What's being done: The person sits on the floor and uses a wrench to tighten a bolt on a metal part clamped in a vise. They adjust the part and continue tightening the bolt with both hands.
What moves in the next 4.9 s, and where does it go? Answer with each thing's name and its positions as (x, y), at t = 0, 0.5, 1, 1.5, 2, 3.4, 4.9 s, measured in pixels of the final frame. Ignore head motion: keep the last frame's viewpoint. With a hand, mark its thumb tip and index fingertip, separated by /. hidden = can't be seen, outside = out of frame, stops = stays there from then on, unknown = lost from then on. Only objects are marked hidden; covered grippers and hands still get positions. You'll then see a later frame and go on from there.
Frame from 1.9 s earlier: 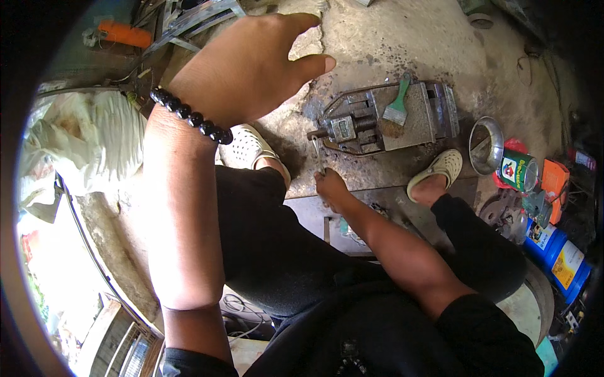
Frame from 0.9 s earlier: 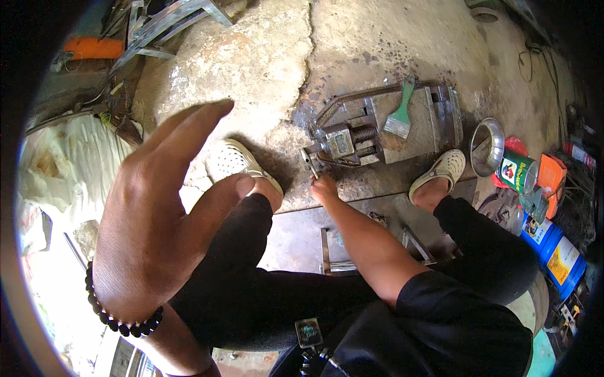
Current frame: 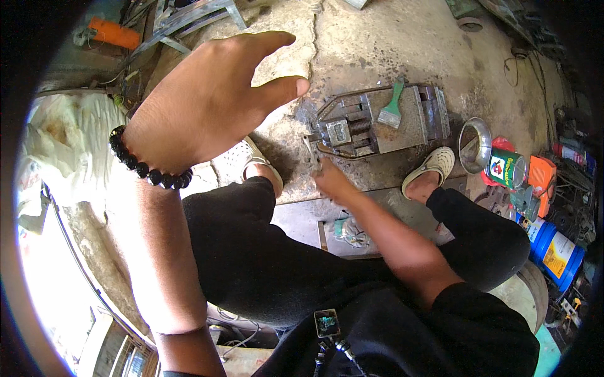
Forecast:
silver metal wrench: (312, 156) (308, 151) (311, 162) (317, 163) (323, 162) (315, 162) (315, 186)
left hand: (295, 85)/(284, 40) (300, 87)/(289, 38) (296, 90)/(286, 43) (308, 78)/(289, 30) (297, 84)/(280, 47) (317, 73)/(297, 42) (314, 78)/(294, 43)
right hand: (311, 169)/(315, 168) (310, 161)/(311, 155) (313, 181)/(316, 181) (332, 191)/(333, 181) (336, 185)/(336, 177) (321, 193)/(325, 182) (326, 202)/(328, 198)

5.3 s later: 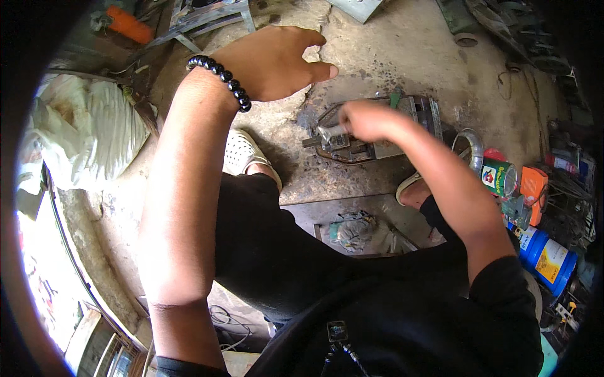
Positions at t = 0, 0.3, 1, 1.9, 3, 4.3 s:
silver metal wrench: (333, 131) (314, 121) hidden (307, 159) (312, 144) (339, 144)
left hand: (330, 67)/(313, 39) (315, 67)/(299, 39) (309, 70)/(292, 45) (323, 78)/(306, 51) (325, 74)/(307, 45) (314, 111)/(298, 89)
right hand: (346, 130)/(345, 128) (313, 109)/(320, 109) (292, 137)/(293, 134) (309, 182)/(312, 175) (317, 152)/(321, 150) (333, 147)/(330, 147)

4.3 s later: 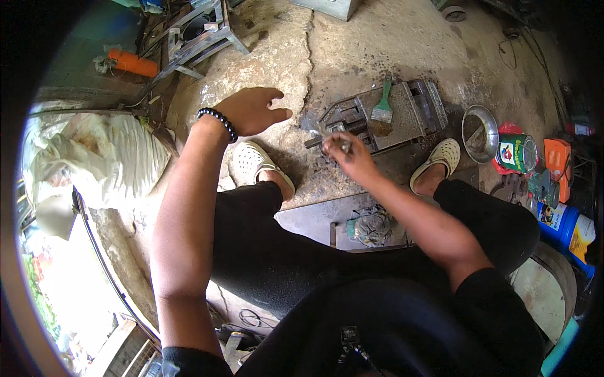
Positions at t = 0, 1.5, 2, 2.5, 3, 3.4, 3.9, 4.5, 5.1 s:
silver metal wrench: (332, 139) (328, 162) (325, 163) (318, 171) (322, 164) (320, 157) (309, 126) (314, 144) (310, 119)
left hand: (290, 113)/(278, 96) (283, 86)/(272, 68) (289, 83)/(278, 65) (287, 81)/(276, 62) (284, 81)/(274, 64) (284, 81)/(275, 67) (281, 83)/(272, 68) (276, 90)/(268, 75) (281, 87)/(272, 70)
right hand: (326, 144)/(325, 144) (332, 174)/(336, 184) (325, 174)/(332, 181) (319, 177)/(328, 188) (321, 174)/(326, 187) (315, 163)/(322, 176) (292, 104)/(302, 103) (304, 117)/(308, 119) (305, 118)/(312, 118)

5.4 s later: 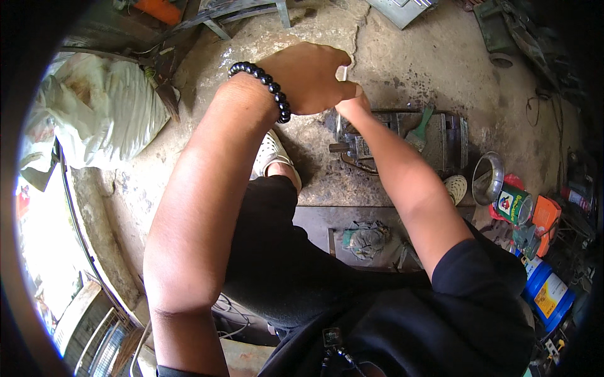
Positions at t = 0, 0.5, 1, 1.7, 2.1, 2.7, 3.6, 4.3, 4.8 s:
silver metal wrench: (340, 115) (345, 151) (351, 177) (350, 145) (347, 131) (340, 133) (337, 135) (339, 138) (356, 121)
left hand: (358, 89)/(342, 61) (344, 76)/(325, 48) (350, 74)/(331, 45) (347, 75)/(327, 57) (368, 78)/(345, 67) (363, 88)/(352, 58) (306, 97)/(296, 58) (333, 96)/(318, 64) (333, 84)/(316, 51)
right hand: (336, 92)/(341, 94) (338, 157)/(337, 156) (355, 195)/(353, 181) (355, 151)/(357, 140) (351, 99)/(352, 100) (341, 82)/(340, 80) (339, 89)/(342, 98) (333, 89)/(332, 97) (363, 103)/(357, 112)

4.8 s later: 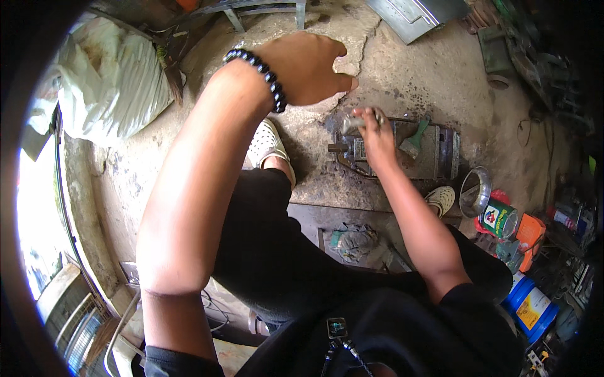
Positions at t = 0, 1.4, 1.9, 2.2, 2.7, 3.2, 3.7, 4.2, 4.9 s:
silver metal wrench: (359, 123) (338, 126) (340, 105) (336, 120) (330, 140) (334, 128) (355, 91) (354, 162) (344, 132)
left hand: (352, 79)/(338, 50) (338, 100)/(348, 51) (322, 112)/(323, 64) (328, 123)/(321, 72) (352, 128)/(329, 77) (360, 105)/(351, 66) (358, 106)/(349, 75) (359, 92)/(341, 55) (351, 95)/(339, 60)
right hand: (367, 106)/(361, 114) (330, 119)/(335, 107) (334, 93)/(342, 84) (331, 77)/(339, 68) (327, 89)/(336, 88) (336, 92)/(335, 101) (374, 60)/(366, 66) (360, 150)/(352, 146) (340, 123)/(339, 123)

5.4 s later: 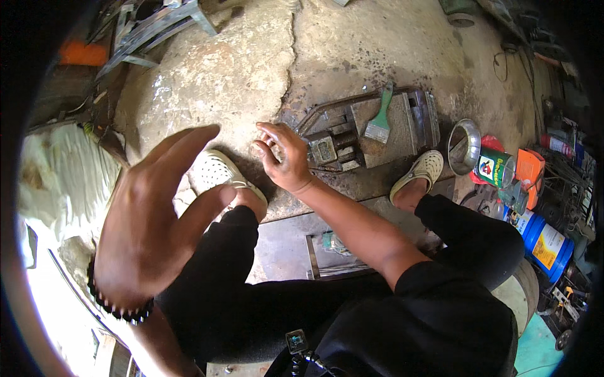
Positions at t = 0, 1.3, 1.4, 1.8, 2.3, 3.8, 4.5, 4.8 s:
silver metal wrench: (277, 153) (285, 125) (284, 97) (312, 178) (302, 187) (292, 95) (296, 154) hidden
left hand: (223, 194)/(206, 132) (239, 180)/(214, 118) (231, 174)/(211, 123) (246, 154)/(215, 96) (239, 158)/(206, 100) (223, 162)/(201, 112) (249, 172)/(220, 115) (232, 191)/(212, 138)
right hand: (256, 143)/(258, 125) (271, 87)/(271, 93) (273, 66)/(271, 79) (318, 178)/(312, 170) (302, 191)/(300, 181) (294, 57)/(288, 67) (285, 152)/(285, 149) (267, 105)/(272, 90)

